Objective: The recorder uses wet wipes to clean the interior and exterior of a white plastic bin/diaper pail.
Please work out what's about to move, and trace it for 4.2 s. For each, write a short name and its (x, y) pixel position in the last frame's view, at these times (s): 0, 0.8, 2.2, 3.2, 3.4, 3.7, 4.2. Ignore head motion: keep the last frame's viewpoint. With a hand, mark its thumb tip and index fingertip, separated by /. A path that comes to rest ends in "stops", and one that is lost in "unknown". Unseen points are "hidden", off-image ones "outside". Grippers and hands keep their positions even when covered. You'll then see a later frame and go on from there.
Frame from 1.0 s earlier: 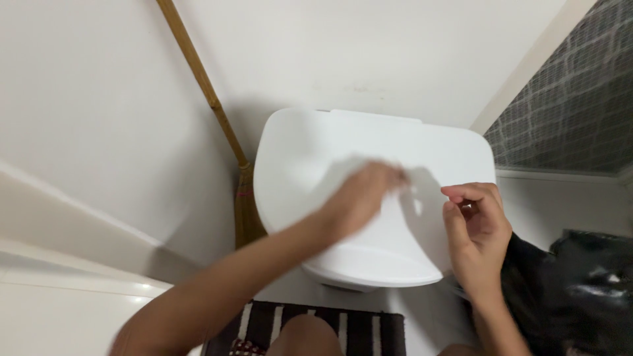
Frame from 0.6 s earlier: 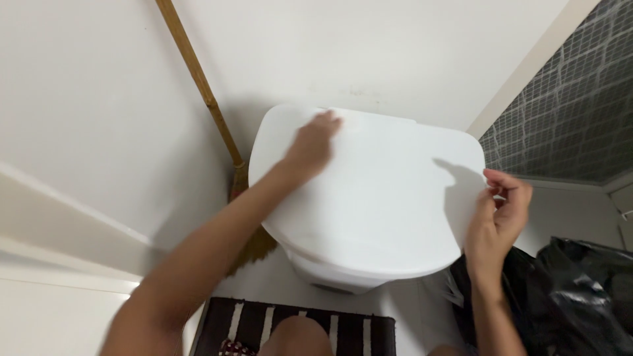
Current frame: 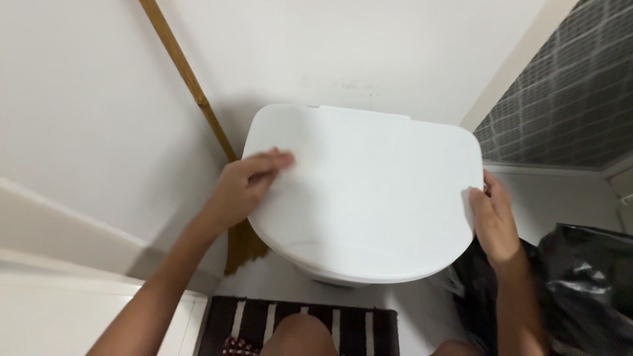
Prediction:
black garbage bag: (579, 295) (579, 295) (579, 295) outside outside outside (536, 336)
white wet wipe: (295, 165) (331, 181) (496, 240) outside outside hidden hidden
left hand: (277, 190)/(304, 179) (291, 194)/(323, 182) (480, 222)/(485, 220) outside outside (494, 311)/(508, 288) (464, 355)/(487, 316)
right hand: (476, 191)/(476, 171) (472, 168)/(468, 151) (494, 275)/(485, 261) outside outside outside outside

